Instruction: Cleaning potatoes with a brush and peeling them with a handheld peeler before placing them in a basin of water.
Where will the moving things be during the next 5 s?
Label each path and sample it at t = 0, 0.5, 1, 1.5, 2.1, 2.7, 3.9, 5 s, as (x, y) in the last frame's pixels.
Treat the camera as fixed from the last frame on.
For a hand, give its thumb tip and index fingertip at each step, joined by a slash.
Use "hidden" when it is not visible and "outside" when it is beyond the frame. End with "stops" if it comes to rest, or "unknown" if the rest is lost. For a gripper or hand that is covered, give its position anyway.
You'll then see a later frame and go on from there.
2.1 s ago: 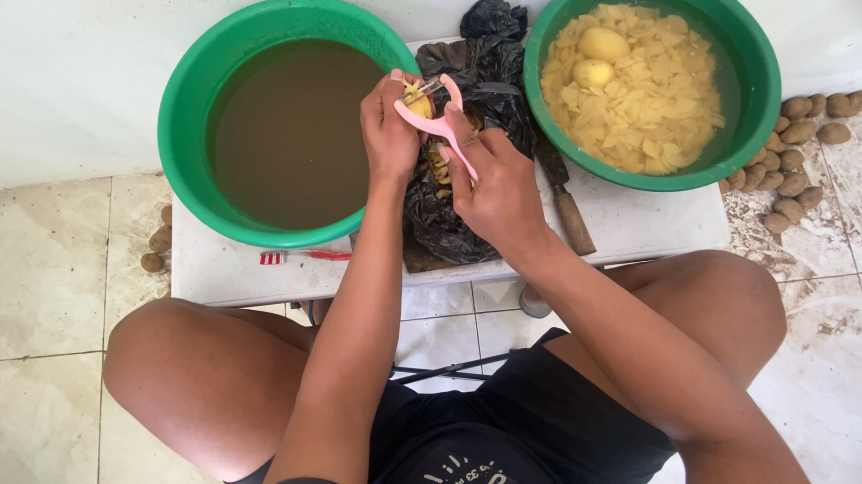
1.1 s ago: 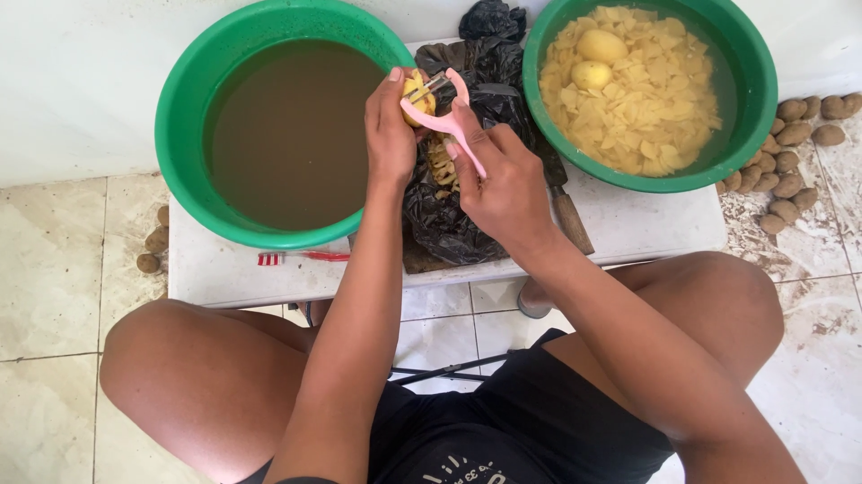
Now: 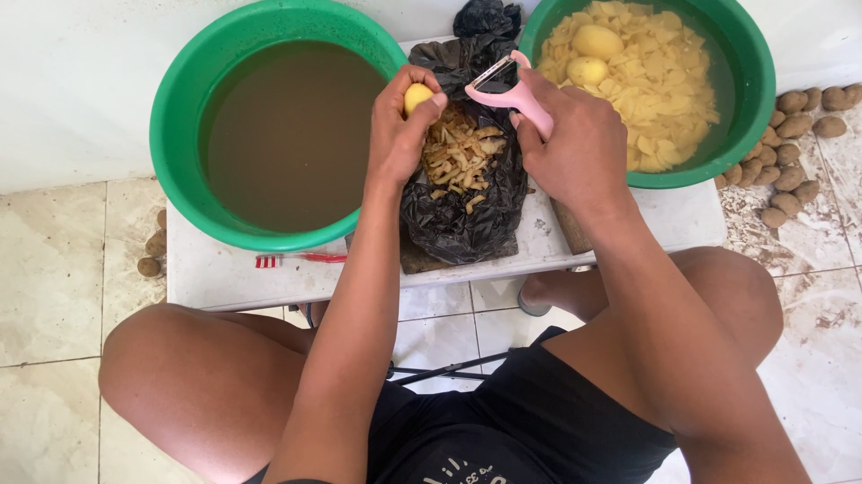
pink Y-shaped peeler: (519, 97) (455, 111) (436, 124) (434, 129) (440, 126) (437, 128) (439, 126) (432, 130)
left hand: (442, 100)/(438, 98) (407, 71)/(438, 93) (383, 68)/(422, 82) (378, 63)/(416, 79) (391, 64)/(423, 99) (382, 68)/(417, 94) (392, 63)/(429, 89) (385, 69)/(411, 106)
right hand: (522, 117)/(521, 68) (463, 134)/(459, 93) (441, 151)/(438, 106) (441, 154)/(438, 112) (446, 151)/(442, 110) (442, 153)/(438, 113) (446, 149)/(442, 111) (437, 155)/(434, 116)

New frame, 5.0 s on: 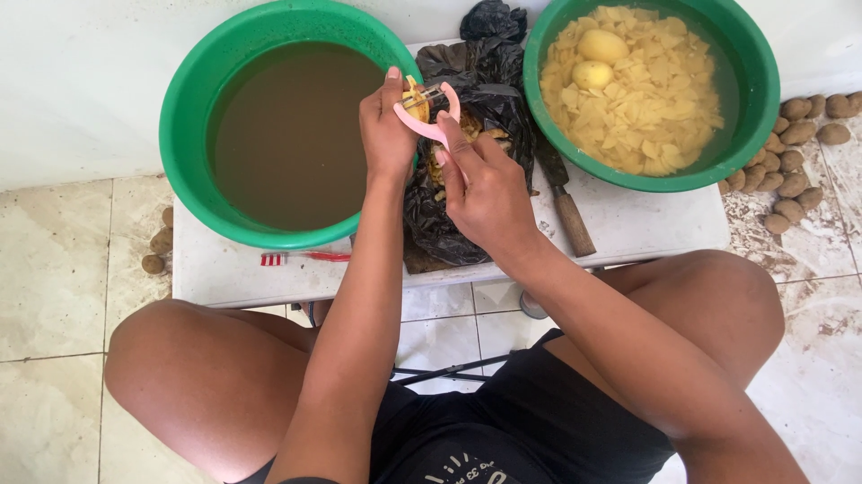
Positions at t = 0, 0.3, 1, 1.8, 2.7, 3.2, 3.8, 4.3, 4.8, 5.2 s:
small yellow potato: (415, 104) (413, 104) (408, 104) (414, 104) (430, 89) (425, 87) (432, 90) (445, 85) stops
pink Y-shaped peeler: (439, 132) (438, 132) (435, 139) (440, 132) (461, 124) (462, 138) (508, 141) (528, 107) (517, 94) (507, 96)
left hand: (393, 71)/(419, 107) (391, 72)/(423, 102) (383, 70)/(422, 96) (388, 70)/(417, 100) (410, 67)/(440, 83) (406, 66)/(430, 73) (437, 87)/(435, 56) (460, 100)/(440, 59) (454, 93)/(446, 52) (469, 105)/(452, 60)
right hand: (444, 156)/(441, 117) (444, 157)/(442, 118) (443, 164)/(439, 125) (447, 157)/(444, 120) (465, 148)/(466, 109) (470, 158)/(464, 123) (542, 155)/(508, 121) (533, 126)/(539, 95) (522, 115)/(514, 73) (512, 120)/(509, 76)

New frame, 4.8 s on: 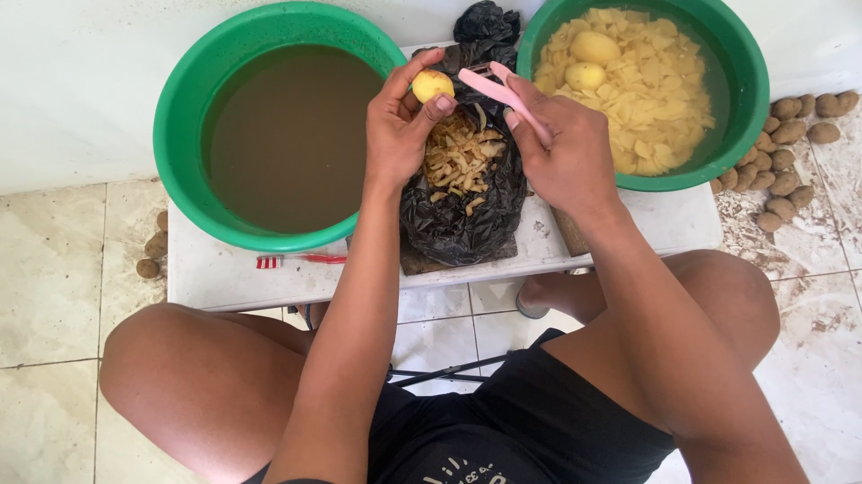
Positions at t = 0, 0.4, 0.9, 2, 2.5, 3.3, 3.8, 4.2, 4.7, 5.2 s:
small yellow potato: (432, 89) (434, 90) (429, 97) (409, 90) (415, 105) (420, 105) (416, 104) (435, 82) (423, 81) (432, 83)
pink Y-shaped peeler: (509, 95) (500, 97) (460, 123) (487, 117) (484, 131) (506, 122) (508, 111) (514, 100) (508, 101) (501, 101)
left hand: (448, 95)/(439, 55) (462, 106)/(445, 62) (454, 111)/(442, 78) (435, 98)/(419, 71) (450, 105)/(429, 99) (453, 107)/(434, 98) (416, 109)/(436, 88) (447, 94)/(423, 52) (407, 73)/(425, 43) (444, 101)/(427, 43)
right hand: (515, 116)/(507, 74) (505, 121)/(502, 78) (477, 143)/(466, 106) (502, 138)/(485, 100) (509, 152)/(485, 103) (519, 143)/(512, 96) (515, 132)/(507, 81) (518, 122)/(523, 79) (510, 119)/(502, 65) (502, 125)/(510, 81)

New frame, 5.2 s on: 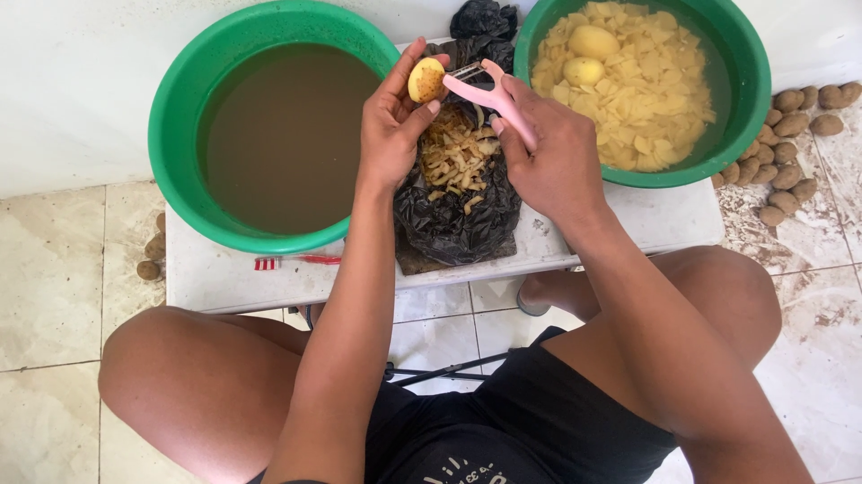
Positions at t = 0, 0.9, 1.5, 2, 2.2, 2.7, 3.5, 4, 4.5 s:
small yellow potato: (427, 81) (425, 108) (422, 108) (420, 104) (420, 104) (422, 107) (417, 108) (410, 106) (404, 103)
pink Y-shaped peeler: (497, 98) (458, 120) (457, 112) (442, 127) (441, 127) (444, 130) (436, 133) (429, 135) (425, 132)
left hand: (439, 99)/(422, 41) (403, 70)/(446, 102) (402, 76)/(445, 101) (391, 80)/(433, 105) (393, 82)/(430, 98) (398, 82)/(432, 107) (392, 79)/(428, 101) (381, 82)/(421, 98) (374, 83)/(414, 99)
right hand: (499, 122)/(506, 78) (466, 147)/(459, 105) (468, 140)/(466, 95) (454, 151)/(447, 110) (454, 153)/(448, 111) (457, 152)/(449, 111) (446, 157)/(440, 116) (440, 159)/(435, 119) (431, 159)/(431, 118)

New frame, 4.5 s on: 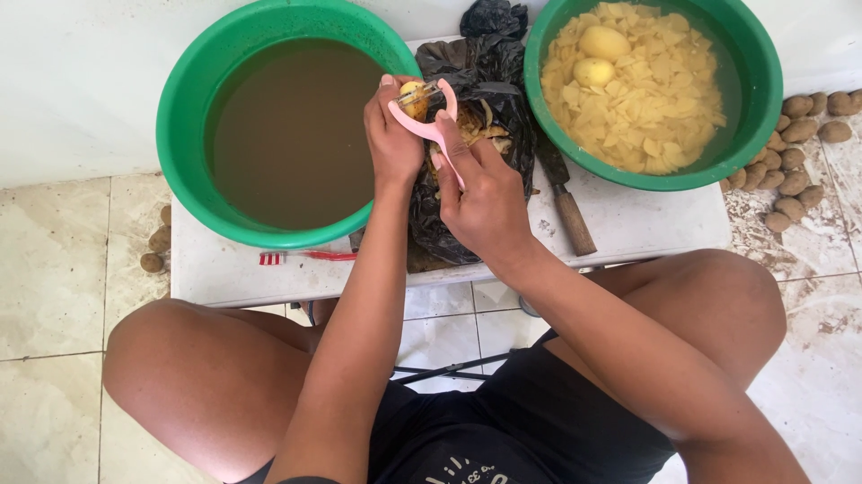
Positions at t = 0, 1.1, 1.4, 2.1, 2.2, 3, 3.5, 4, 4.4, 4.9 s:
left hand: (384, 80)/(424, 97) (390, 64)/(437, 86) (399, 69)/(434, 94) (388, 86)/(403, 83) (387, 83)/(415, 98) (376, 88)/(392, 83) (383, 67)/(423, 73) (387, 85)/(400, 75) (382, 83)/(396, 94) (374, 85)/(401, 87)

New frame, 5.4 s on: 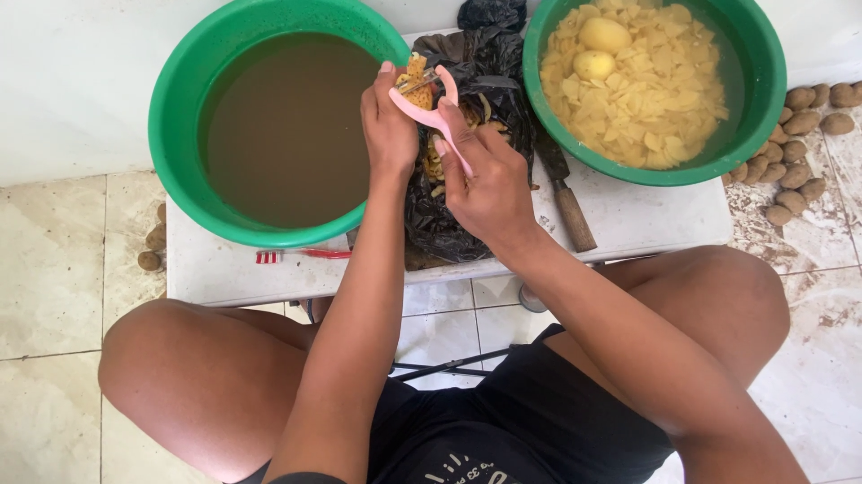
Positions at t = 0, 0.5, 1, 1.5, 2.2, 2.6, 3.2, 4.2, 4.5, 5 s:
small yellow potato: (415, 93) (402, 96) (397, 98) (391, 97) (401, 93) (391, 97) (390, 93) (386, 92) (388, 91) (404, 91)
pink Y-shaped peeler: (438, 118) (425, 125) (422, 130) (421, 131) (431, 122) (420, 130) (427, 131) (424, 135) (426, 134) (440, 127)
left hand: (384, 67)/(434, 93) (372, 75)/(409, 87) (368, 80)/(399, 86) (359, 83)/(399, 87) (368, 66)/(406, 78) (361, 77)/(405, 85) (352, 73)/(397, 80) (347, 72)/(393, 87) (350, 71)/(395, 87) (374, 57)/(411, 84)
right hand: (444, 143)/(444, 105) (430, 152)/(433, 112) (428, 158)/(430, 118) (427, 159)/(429, 118) (439, 147)/(440, 107) (426, 159)/(428, 117) (432, 158)/(434, 117) (432, 160)/(432, 119) (434, 161)/(434, 118) (449, 152)/(448, 112)

